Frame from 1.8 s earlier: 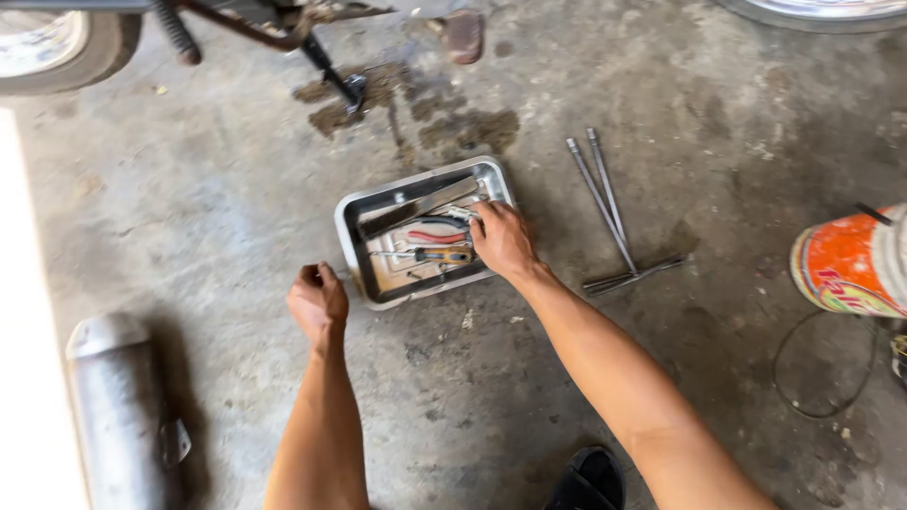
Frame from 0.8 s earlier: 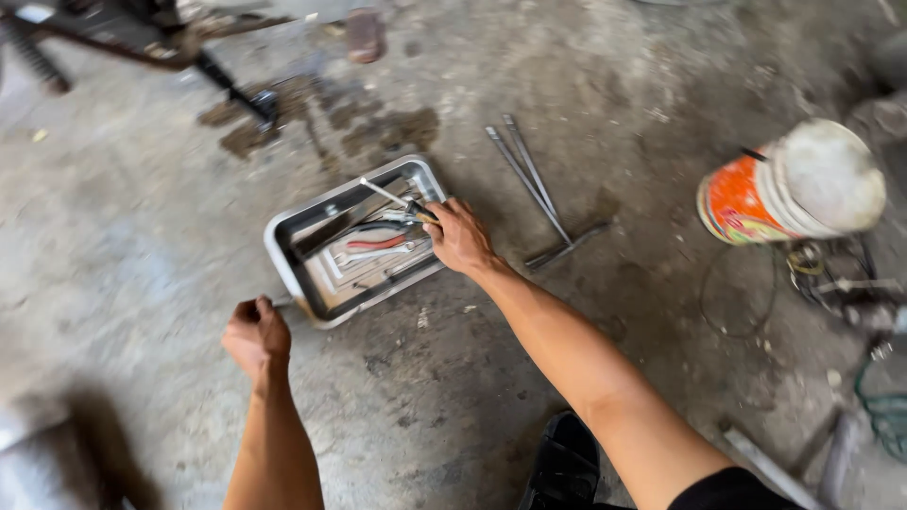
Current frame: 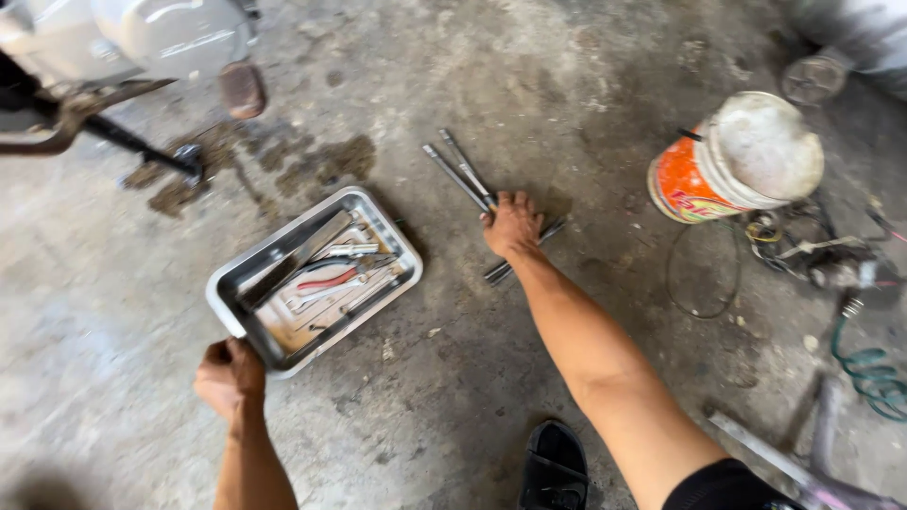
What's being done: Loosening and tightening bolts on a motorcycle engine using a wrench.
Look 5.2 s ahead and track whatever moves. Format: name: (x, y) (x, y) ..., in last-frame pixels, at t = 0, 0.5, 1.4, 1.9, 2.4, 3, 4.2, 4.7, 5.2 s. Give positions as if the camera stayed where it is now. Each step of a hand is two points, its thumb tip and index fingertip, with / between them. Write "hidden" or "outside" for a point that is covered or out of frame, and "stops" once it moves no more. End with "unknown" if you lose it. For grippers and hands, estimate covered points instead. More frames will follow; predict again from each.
orange-handled screwdriver: (479, 191) (488, 210) stops
silver combination wrench: (324, 292) (324, 292) (324, 292) (335, 288) (289, 274) (275, 229) (188, 178) (68, 114) (87, 109)
left hand: (229, 340)/(238, 348) (220, 352)/(227, 356) (178, 389)/(195, 388) (182, 386)/(198, 385) (192, 375)/(207, 373) (227, 294)/(236, 296) (74, 211)/(81, 210) (47, 174)/(68, 169) (78, 118)/(93, 113)
right hand: (484, 216)/(500, 201) (351, 279)/(342, 273) (360, 289)/(351, 271) (362, 289)/(361, 286) (292, 257)/(301, 262) (283, 186)/(255, 194) (194, 185)/(196, 170) (94, 120)/(87, 105) (106, 115)/(92, 101)

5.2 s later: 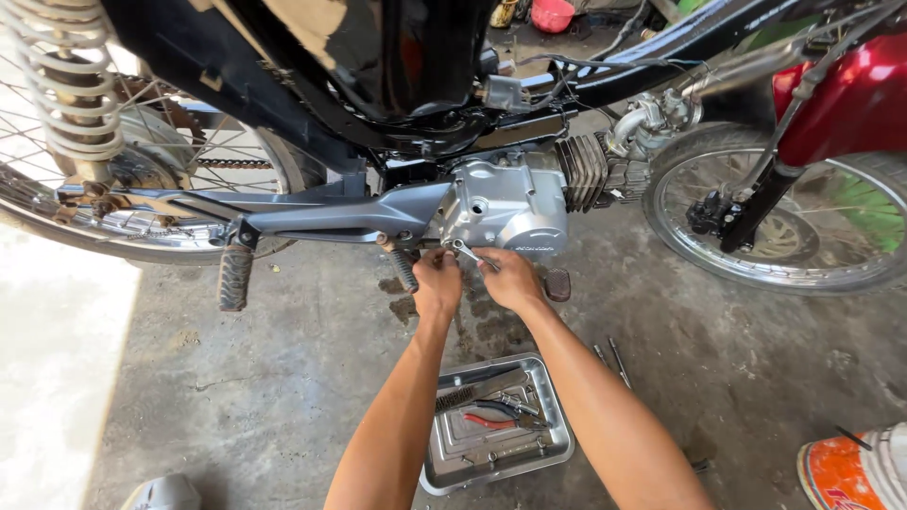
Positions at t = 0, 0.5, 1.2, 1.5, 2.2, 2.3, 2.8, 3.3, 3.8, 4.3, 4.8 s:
silver combination wrench: (476, 258) (478, 258) (474, 279) (482, 256) (486, 249) (485, 251) (487, 255) (456, 269) (465, 268) (483, 253) (486, 254)
left hand: (448, 255)/(449, 253) (450, 252)/(450, 254) (448, 246)/(448, 249) (444, 246)/(446, 250) (457, 239)/(436, 251) stops
right hand: (481, 263)/(471, 252) (483, 266)/(476, 264) (475, 284)/(469, 288) (495, 255)/(500, 257) (508, 245)/(498, 252) (509, 246)/(501, 253) (506, 253)/(506, 260) (459, 276)/(455, 283) (467, 282)/(460, 286) (493, 258)/(498, 258) (506, 253)/(500, 259)

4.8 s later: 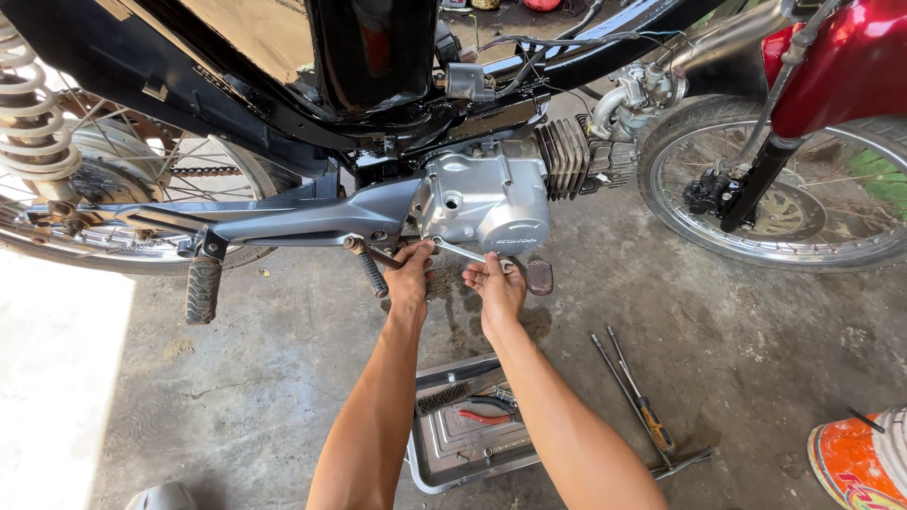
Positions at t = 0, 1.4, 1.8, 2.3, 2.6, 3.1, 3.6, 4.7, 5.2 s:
silver combination wrench: (471, 255) (468, 264) (470, 258) (429, 277) (431, 277) (468, 262) (473, 255) (439, 278) (451, 268)
right hand: (491, 253)/(485, 260) (480, 272)/(475, 274) (481, 258)/(487, 263) (421, 293)/(419, 301) (422, 296)/(420, 303) (483, 272)/(484, 270) (492, 256)/(494, 260) (439, 292)/(444, 293) (457, 279)/(449, 283)

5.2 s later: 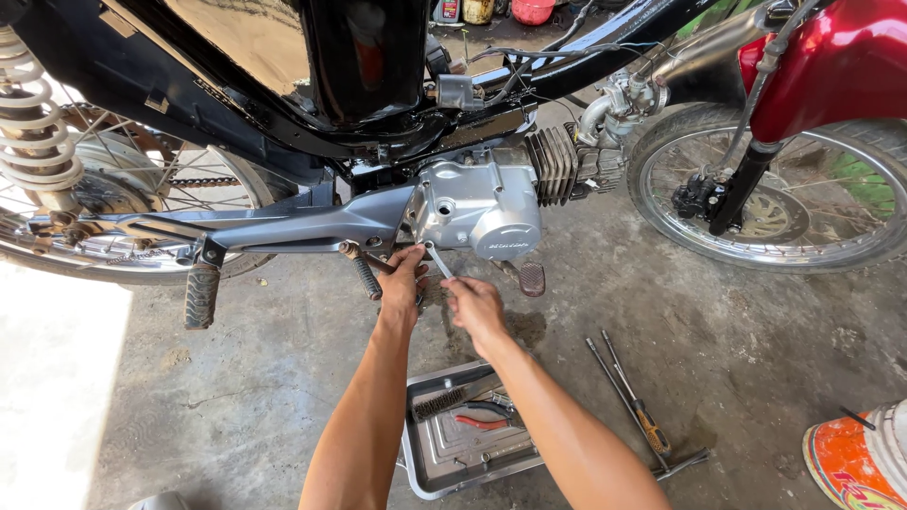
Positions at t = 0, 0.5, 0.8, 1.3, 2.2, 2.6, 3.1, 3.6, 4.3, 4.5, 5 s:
silver combination wrench: (445, 272) (457, 261) (465, 257) (459, 268) (448, 269) (461, 260) (452, 272) (424, 279) (460, 266) stops
right hand: (451, 282)/(444, 286) (466, 263)/(471, 270) (493, 256)/(485, 263) (475, 273)/(481, 275) (455, 277)/(453, 276) (473, 259)/(474, 268) (463, 278)/(462, 285) (423, 287)/(415, 299) (471, 277)/(471, 283) (470, 265)/(481, 267) (472, 268)/(482, 272)

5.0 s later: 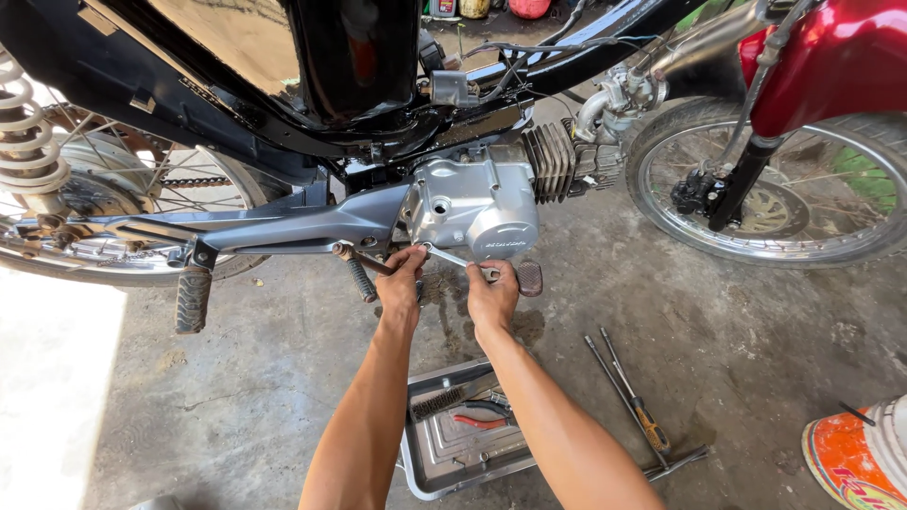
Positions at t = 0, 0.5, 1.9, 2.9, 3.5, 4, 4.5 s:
silver combination wrench: (458, 261) (455, 269) (454, 265) (412, 275) (445, 271) (453, 268) (408, 275)
left hand: (426, 249)/(418, 247) (425, 249)/(418, 247) (419, 252)/(417, 244) (412, 250)/(414, 241) (415, 252)/(417, 243) (415, 252)/(418, 244) (410, 258)/(415, 246)
right hand: (469, 265)/(480, 268) (467, 280)/(464, 284) (469, 278)/(466, 283) (398, 292)/(392, 311) (450, 295)/(446, 300) (463, 284)/(468, 284) (396, 295)/(390, 304)

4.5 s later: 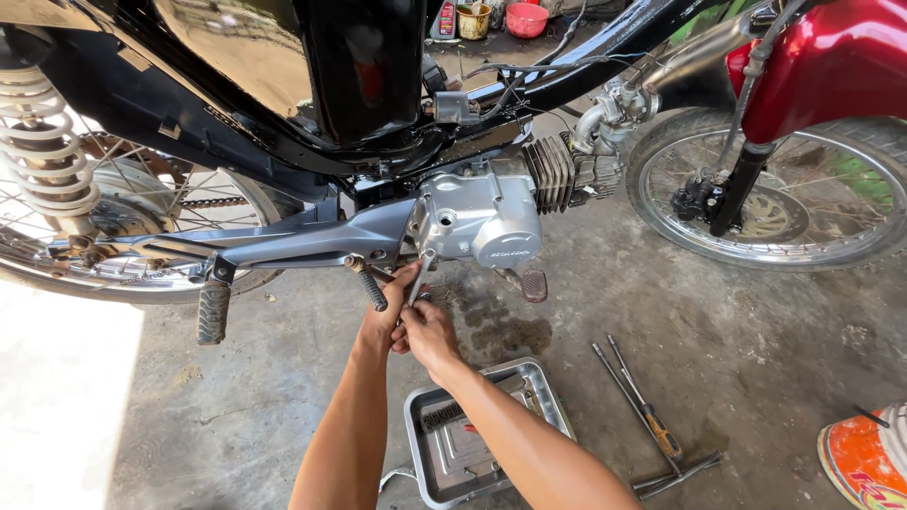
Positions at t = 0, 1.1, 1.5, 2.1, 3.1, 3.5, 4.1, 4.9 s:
silver combination wrench: (415, 288) (463, 275) (463, 276) (465, 268) (435, 287) (421, 289) (428, 289) (461, 275)
left hand: (417, 270)/(422, 259) (425, 266)/(424, 259) (429, 261)/(415, 267) (432, 256)/(426, 267) (435, 257)/(431, 269) (416, 262)/(425, 277) (426, 265)/(424, 268) (427, 269)/(424, 264)
right hand: (404, 307)/(399, 315) (474, 284)/(480, 284) (476, 285)/(480, 284) (486, 271)/(491, 273) (436, 304)/(431, 314) (412, 303)/(409, 314) (421, 311)/(420, 317) (475, 287)/(469, 290)

